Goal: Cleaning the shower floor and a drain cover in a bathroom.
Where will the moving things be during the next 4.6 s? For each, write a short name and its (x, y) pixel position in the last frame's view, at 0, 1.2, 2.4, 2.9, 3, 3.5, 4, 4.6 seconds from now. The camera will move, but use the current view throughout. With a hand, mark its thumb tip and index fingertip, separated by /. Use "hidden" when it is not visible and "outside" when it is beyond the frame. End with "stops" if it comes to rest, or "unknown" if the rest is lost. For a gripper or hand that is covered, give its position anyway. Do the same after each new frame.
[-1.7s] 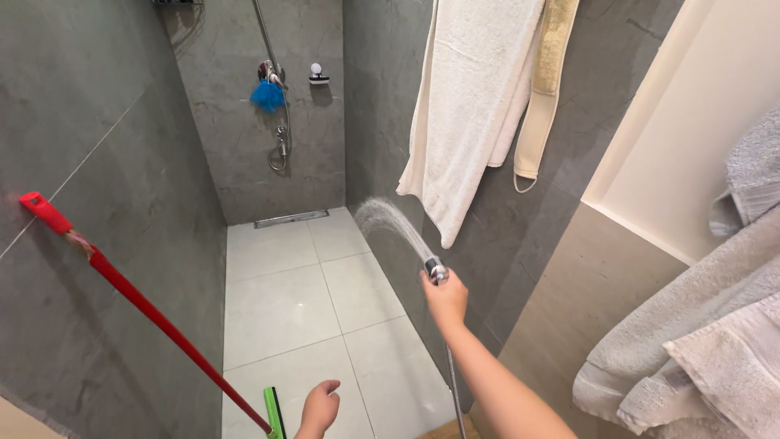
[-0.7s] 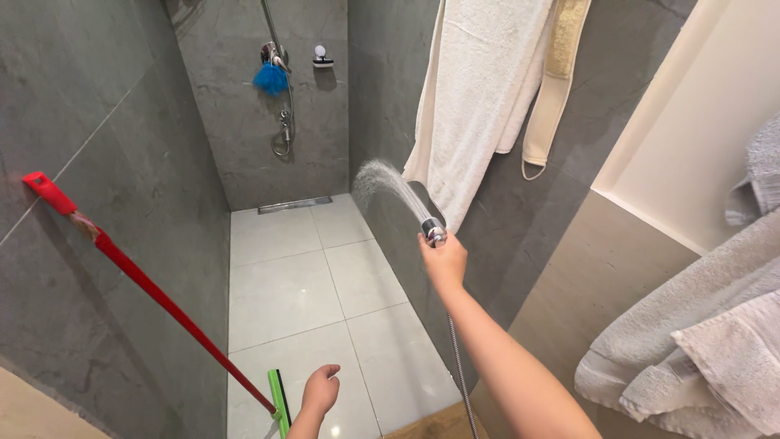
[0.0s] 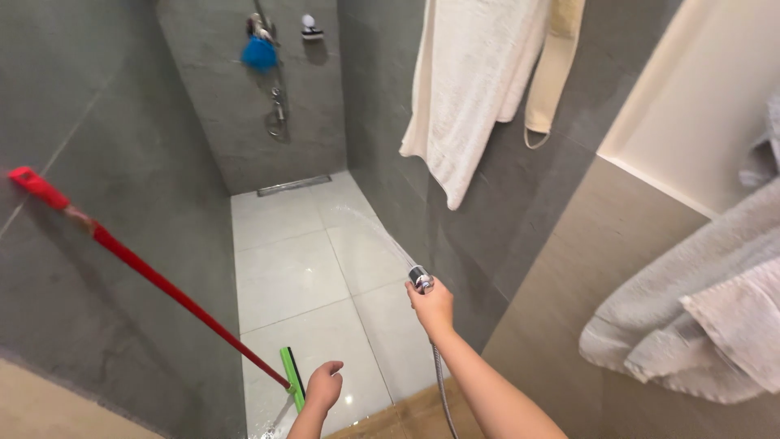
chrome handheld bidet sprayer: (422, 282) outside outside hidden hidden hidden hidden hidden
red-handled green floor squeegee: (189, 306) (189, 306) (189, 306) (189, 306) (189, 306) (189, 306) (208, 301) (266, 374)
left hand: (337, 374)/(341, 362) outside outside (257, 365)/(249, 335) (211, 363)/(199, 335) (186, 334)/(158, 319) (212, 291)/(201, 276) (272, 374)/(275, 375)
right hand: (405, 284)/(416, 293) outside outside (270, 357)/(276, 344) (231, 350)/(237, 335) (138, 284)/(149, 250) (146, 281)/(148, 261) (188, 357)/(205, 359)

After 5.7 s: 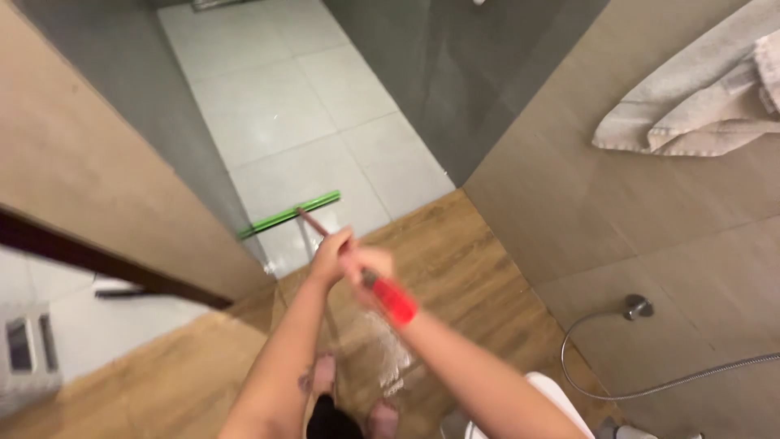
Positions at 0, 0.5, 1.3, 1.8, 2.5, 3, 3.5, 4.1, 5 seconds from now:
red-handled green floor squeegee: (336, 245) (335, 206) (317, 164) (269, 58) outside outside outside outside outside
left hand: (358, 247)/(347, 248) (374, 208)/(362, 209) (357, 175)/(348, 181) (294, 70)/(287, 76) outside outside outside outside outside
right hand: (339, 264)/(344, 275) (355, 198)/(364, 209) (354, 157)/(359, 176) (287, 49)/(295, 65) outside outside outside outside outside

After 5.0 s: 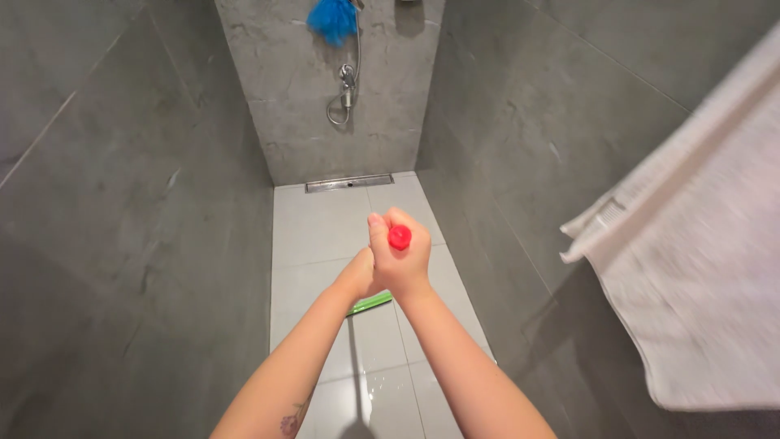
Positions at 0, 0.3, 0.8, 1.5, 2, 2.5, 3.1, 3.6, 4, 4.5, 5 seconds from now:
red-handled green floor squeegee: (380, 268) (377, 400) outside outside outside (460, 435) (446, 409) outside outside hidden hidden
left hand: (402, 270)/(402, 266) (410, 369)/(402, 351) outside outside outside (484, 401)/(482, 386) (472, 374)/(471, 358) outside outside outside outside
right hand: (373, 220)/(388, 246) (357, 374)/(380, 404) outside outside outside (472, 397)/(478, 433) (457, 374)/(466, 407) outside unknown

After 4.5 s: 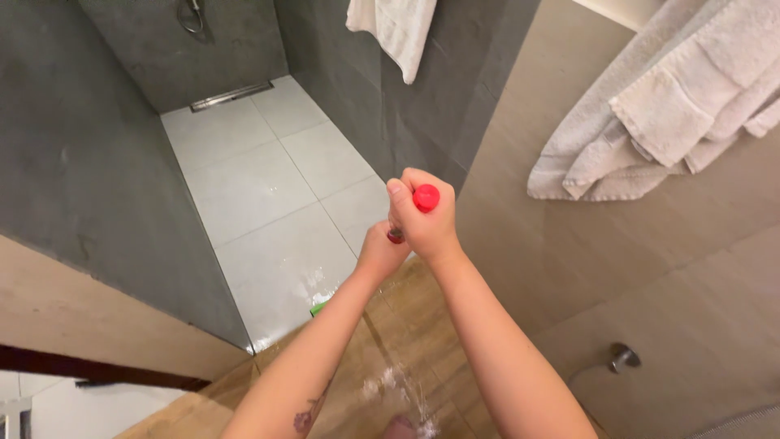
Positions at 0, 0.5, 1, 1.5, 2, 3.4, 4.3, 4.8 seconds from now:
red-handled green floor squeegee: (390, 241) (368, 276) (331, 191) (291, 123) (256, 78) (189, 6) (208, 11) (258, 69)
left hand: (413, 235)/(405, 245) (411, 273)/(399, 276) (361, 212)/(352, 212) (315, 159)/(306, 150) (281, 111)/(273, 105) (215, 38)/(211, 36) (234, 30)/(234, 29) (283, 76)/(284, 65)
right hand: (391, 177)/(410, 203) (397, 254)/(409, 277) (349, 188)/(357, 202) (302, 123)/(308, 132) (261, 72)/(267, 79) outside outside (230, 19)/(246, 33)

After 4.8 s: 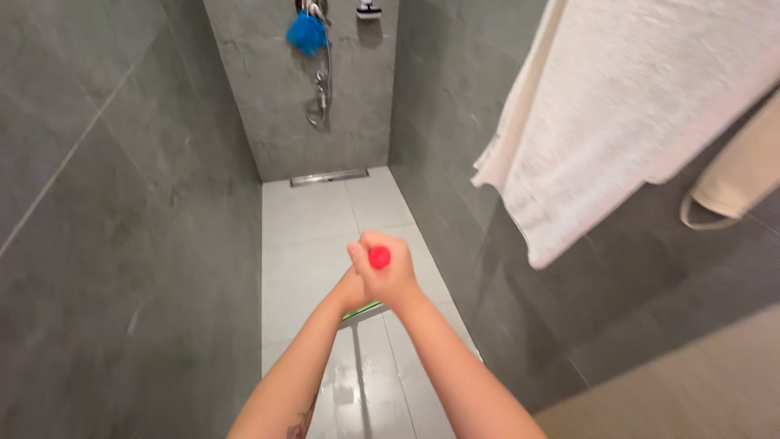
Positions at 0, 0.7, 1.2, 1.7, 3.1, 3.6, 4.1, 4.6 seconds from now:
red-handled green floor squeegee: (366, 283) outside outside outside (500, 272) (452, 198) (418, 138) (396, 104)
left hand: (392, 275)/(396, 257) outside/(657, 437) outside outside (517, 307)/(508, 301) (466, 228)/(460, 224) (432, 165)/(427, 162) (411, 127)/(405, 125)
right hand: (351, 247)/(366, 264) outside outside outside (548, 285)/(553, 300) (479, 197)/(483, 208) (439, 129)/(440, 136) (412, 92)/(413, 98)

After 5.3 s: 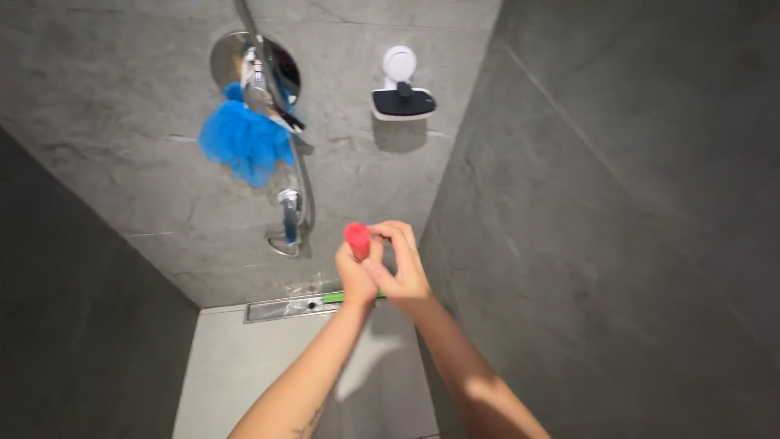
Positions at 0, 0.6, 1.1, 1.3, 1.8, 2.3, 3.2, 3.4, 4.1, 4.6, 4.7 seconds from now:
red-handled green floor squeegee: (360, 266) (302, 295) (234, 303) (230, 300) (212, 301) (188, 336) (174, 372) (162, 386) outside (242, 422) (237, 416)
left hand: (377, 237)/(375, 242) (229, 264)/(219, 275) (85, 334)/(76, 348) (109, 336)/(95, 355) (65, 319)/(42, 344) (26, 350)/(11, 377) (27, 406)/outside outside outside outside outside
right hand: (368, 263)/(374, 229) (319, 297)/(317, 297) (273, 297)/(267, 295) (271, 289)/(264, 286) (255, 296)/(251, 292) (225, 332)/(232, 326) (220, 361)/(217, 362) (213, 368)/(209, 370) outside (273, 381)/(268, 379) (271, 377)/(263, 378)

